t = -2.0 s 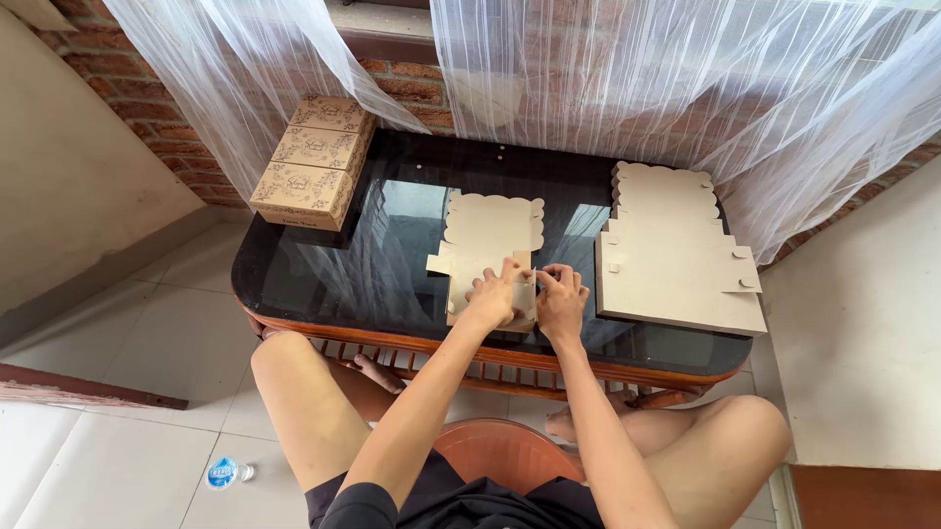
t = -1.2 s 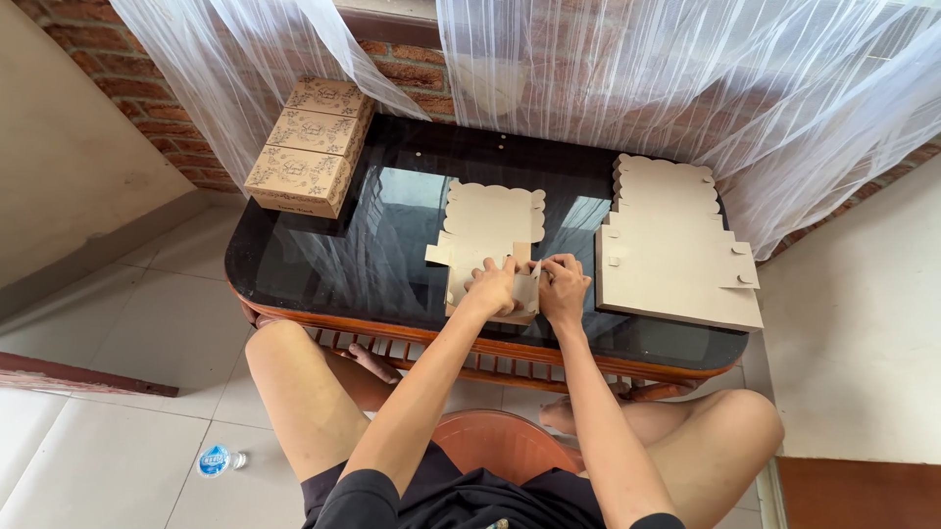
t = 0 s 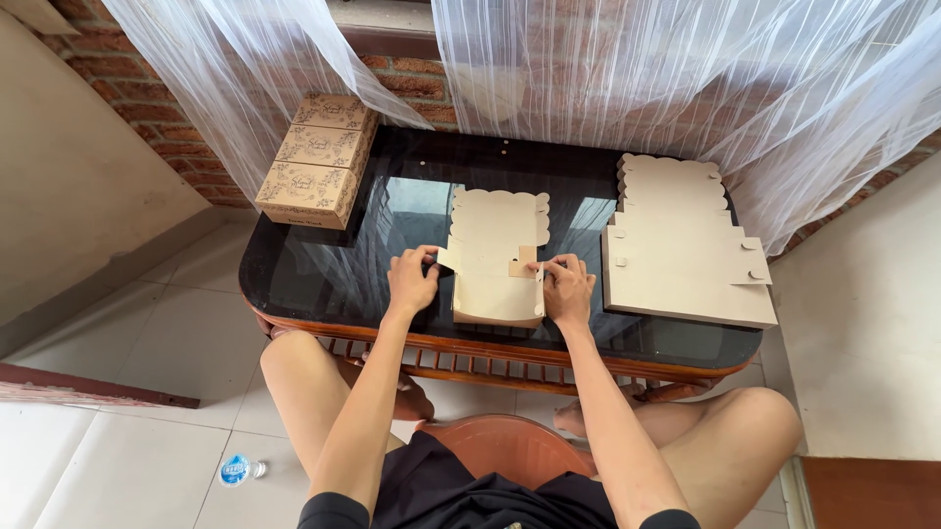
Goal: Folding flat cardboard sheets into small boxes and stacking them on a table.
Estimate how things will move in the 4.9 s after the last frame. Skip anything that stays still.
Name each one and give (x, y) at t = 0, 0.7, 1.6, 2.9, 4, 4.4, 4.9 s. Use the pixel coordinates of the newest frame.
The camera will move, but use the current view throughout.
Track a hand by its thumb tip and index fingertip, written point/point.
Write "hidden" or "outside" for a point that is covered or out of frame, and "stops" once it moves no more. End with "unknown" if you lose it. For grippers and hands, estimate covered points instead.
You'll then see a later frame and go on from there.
left hand: (436, 269)/(438, 254) (454, 262)/(457, 244) (467, 241)/(471, 239) (521, 301)/(519, 302) (522, 297)/(506, 273) (530, 283)/(528, 292) (553, 271)/(529, 286)
right hand: (551, 272)/(537, 272) (551, 273)/(539, 273) (553, 280)/(540, 254) (554, 282)/(538, 237) (557, 289)/(567, 233) (555, 288)/(568, 233) (569, 257)/(556, 253)

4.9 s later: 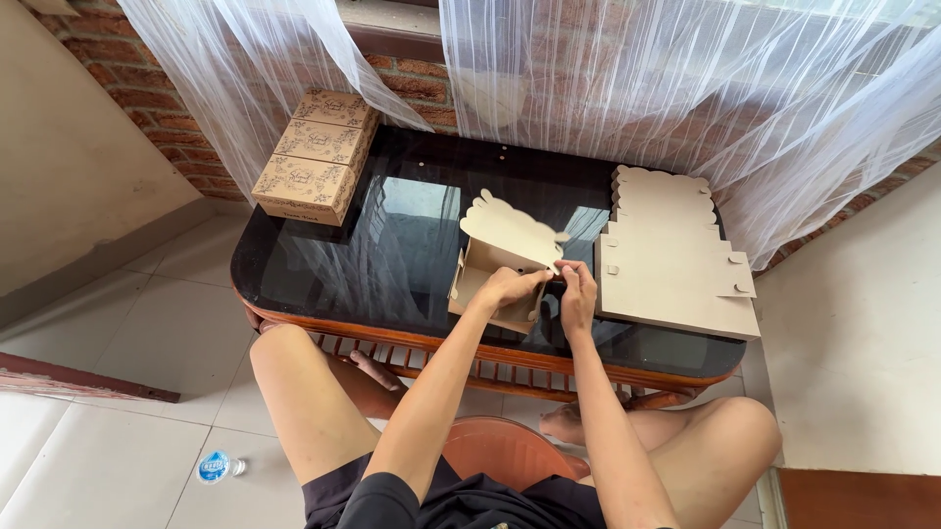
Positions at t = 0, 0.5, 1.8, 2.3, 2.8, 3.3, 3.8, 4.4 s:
left hand: (553, 277)/(528, 291) (545, 266)/(534, 282) (541, 259)/(536, 270) (540, 265)/(535, 275) (531, 262)/(530, 273) (534, 259)/(530, 271) (543, 260)/(535, 272) (539, 269)/(536, 275)
right hand: (568, 264)/(555, 260) (569, 262)/(559, 260) (552, 267)/(543, 271) (544, 269)/(538, 275) (552, 269)/(544, 272) (540, 270)/(542, 279) (542, 272)/(544, 282) (550, 265)/(546, 269)

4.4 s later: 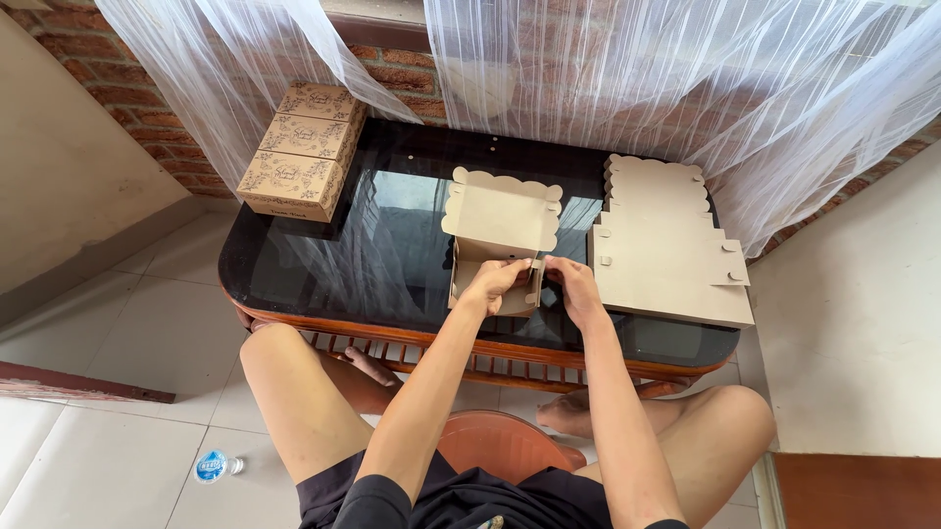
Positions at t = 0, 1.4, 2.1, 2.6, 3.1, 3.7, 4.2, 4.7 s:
left hand: (533, 261)/(529, 268) (537, 267)/(531, 268) (539, 266)/(538, 269) (470, 230)/(468, 233) (463, 251)/(461, 259) (466, 256)/(464, 268) (463, 254)/(460, 271) (457, 255)/(459, 269)
right hand: (543, 258)/(540, 262) (544, 262)/(541, 263) (544, 259)/(546, 268) (547, 256)/(548, 269) (553, 255)/(547, 264) (477, 239)/(477, 249) (460, 254)/(463, 261) (458, 255)/(461, 275)

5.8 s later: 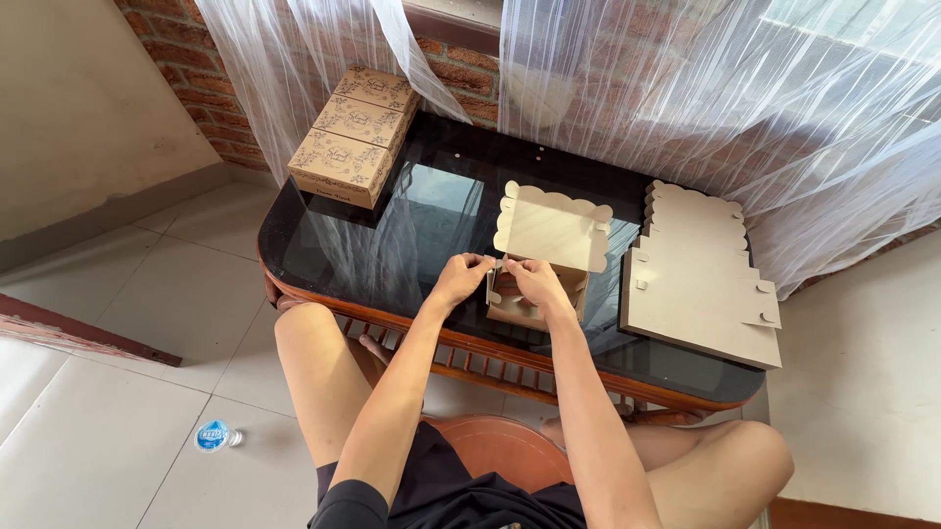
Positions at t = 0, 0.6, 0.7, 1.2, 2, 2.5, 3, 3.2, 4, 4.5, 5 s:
right hand: (506, 263)/(504, 272) (509, 264)/(508, 274) (509, 264)/(507, 273) (504, 264)/(505, 272) (504, 270)/(502, 278) (496, 266)/(497, 279) (495, 278)/(499, 278) (500, 280)/(500, 281) (610, 261)/(593, 252) (596, 264)/(579, 255) (582, 258)/(571, 255)

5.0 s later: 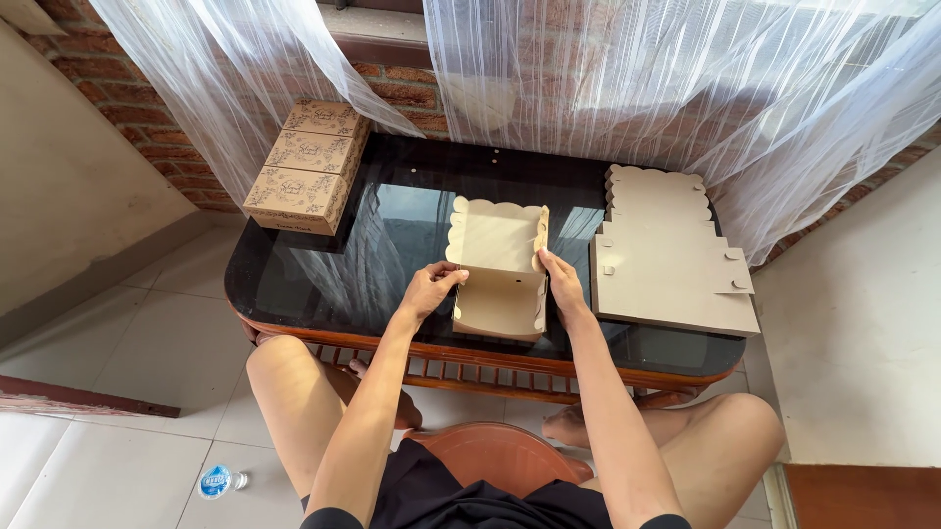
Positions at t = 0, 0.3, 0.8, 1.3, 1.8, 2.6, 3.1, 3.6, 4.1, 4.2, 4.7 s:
left hand: (469, 278)/(466, 276) (472, 280)/(468, 279) (472, 237)/(455, 238) (550, 218)/(545, 217) (554, 231)/(554, 223) (549, 237)/(548, 233) (544, 234)/(544, 231) (540, 227)/(541, 221) (453, 241)/(464, 240) (459, 243)/(465, 242) (481, 250)/(480, 246)
right hand: (539, 251)/(529, 250) (539, 253)/(531, 251) (540, 256)/(530, 259) (542, 261)/(532, 268) (555, 252)/(550, 244) (561, 247)/(555, 250) (549, 278)/(546, 282) (541, 277)/(542, 275) (541, 277)/(545, 275) (540, 277)/(543, 275) (525, 239)/(562, 202)

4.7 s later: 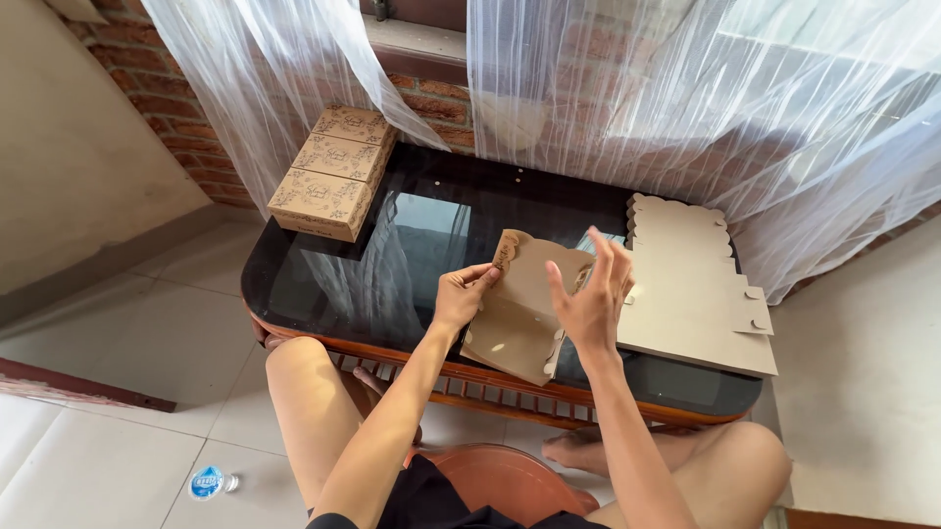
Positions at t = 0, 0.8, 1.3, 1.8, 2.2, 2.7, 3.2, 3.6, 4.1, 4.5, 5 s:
brown cardboard box blank with scalloped lid: (526, 304) (516, 303) (526, 302) (523, 303) (528, 300) (534, 299) (543, 308) (545, 308) (545, 311) stops
left hand: (501, 270)/(500, 265) (497, 271)/(496, 263) (504, 240)/(504, 237) (500, 277)/(500, 270) (496, 281)/(501, 268) (520, 253)/(518, 232) (501, 255)/(528, 248) (503, 266)/(520, 265) (522, 267)/(523, 255) (587, 279)/(590, 275) (544, 266)/(545, 264)
right hand: (551, 264)/(592, 231) (499, 248)/(507, 247) (510, 250)/(512, 248) (511, 244)/(518, 246) (513, 246)/(519, 250) (550, 258)/(584, 218) (605, 270)/(601, 252) (605, 279)/(596, 267) (596, 278)/(594, 277) (590, 281)/(591, 280) (594, 285)/(593, 283)

